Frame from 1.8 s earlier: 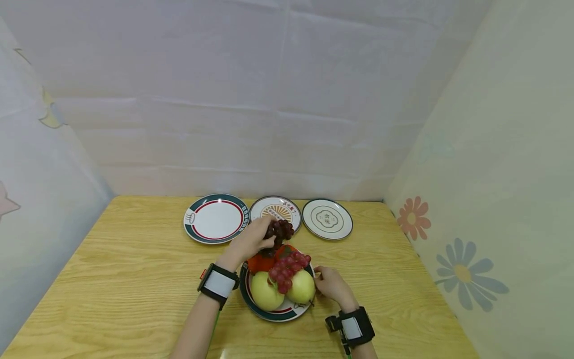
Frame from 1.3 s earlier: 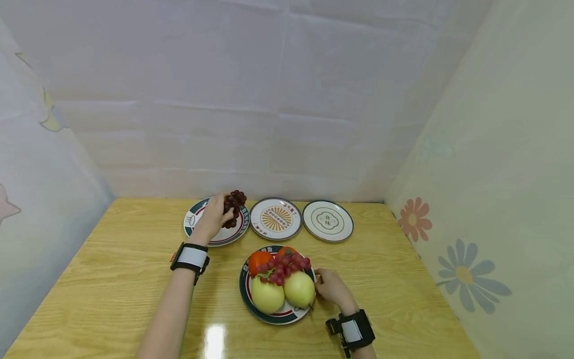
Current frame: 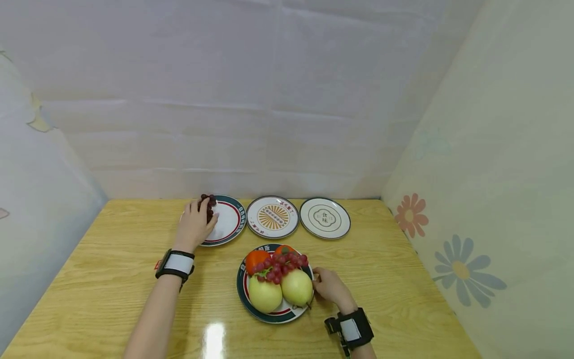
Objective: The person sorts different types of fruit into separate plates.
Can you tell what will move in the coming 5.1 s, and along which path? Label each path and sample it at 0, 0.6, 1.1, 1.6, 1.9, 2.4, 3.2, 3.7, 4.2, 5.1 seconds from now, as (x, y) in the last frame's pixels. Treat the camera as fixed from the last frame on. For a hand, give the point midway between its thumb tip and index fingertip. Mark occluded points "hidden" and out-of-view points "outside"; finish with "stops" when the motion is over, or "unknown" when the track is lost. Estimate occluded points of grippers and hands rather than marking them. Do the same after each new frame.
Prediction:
red grape bunch: (282, 265) (282, 265) (288, 267) (279, 238) (248, 207) (229, 215) (221, 223) stops
orange persimmon: (258, 261) (258, 261) (258, 261) (258, 261) (258, 261) (258, 261) (258, 261) (259, 265) (261, 263) (265, 225)
left hand: (218, 207) (290, 252) (301, 270) (287, 241) (257, 213) (239, 216) (253, 234) (272, 266) (276, 264) (277, 222)

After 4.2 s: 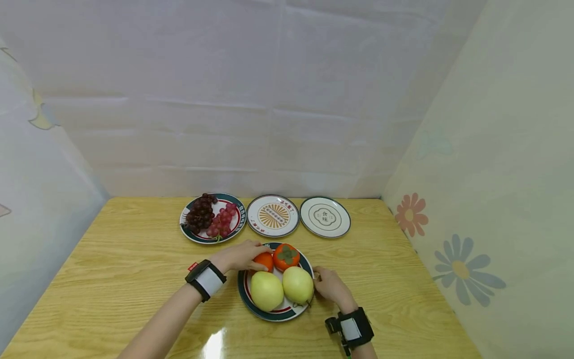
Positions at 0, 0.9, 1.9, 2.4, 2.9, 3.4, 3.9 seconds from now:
orange persimmon: (262, 261) (266, 223) (264, 217) stops
orange persimmon with green calyx: (286, 257) (286, 257) (286, 257) (286, 257) (290, 259) (291, 246) (285, 224)
left hand: (276, 263) (277, 221) (277, 215) (304, 253) (302, 265) (302, 252) (297, 229)

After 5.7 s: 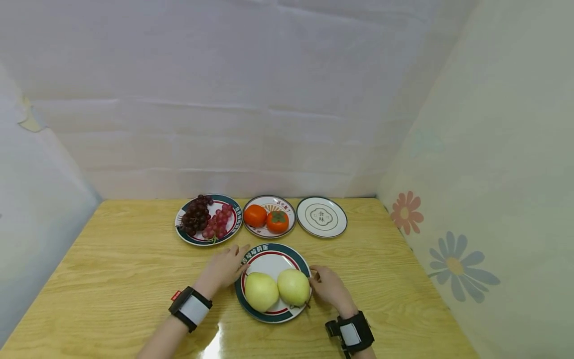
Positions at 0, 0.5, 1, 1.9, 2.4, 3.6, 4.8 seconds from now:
yellow pear: (293, 287) (293, 287) (292, 286) (331, 218) stops
yellow pear: (261, 291) (261, 291) (261, 291) (261, 291) (261, 291) (260, 292) (309, 215)
right hand: (315, 274) (294, 279) (292, 288) (335, 216) (336, 216) (253, 297) (308, 216)

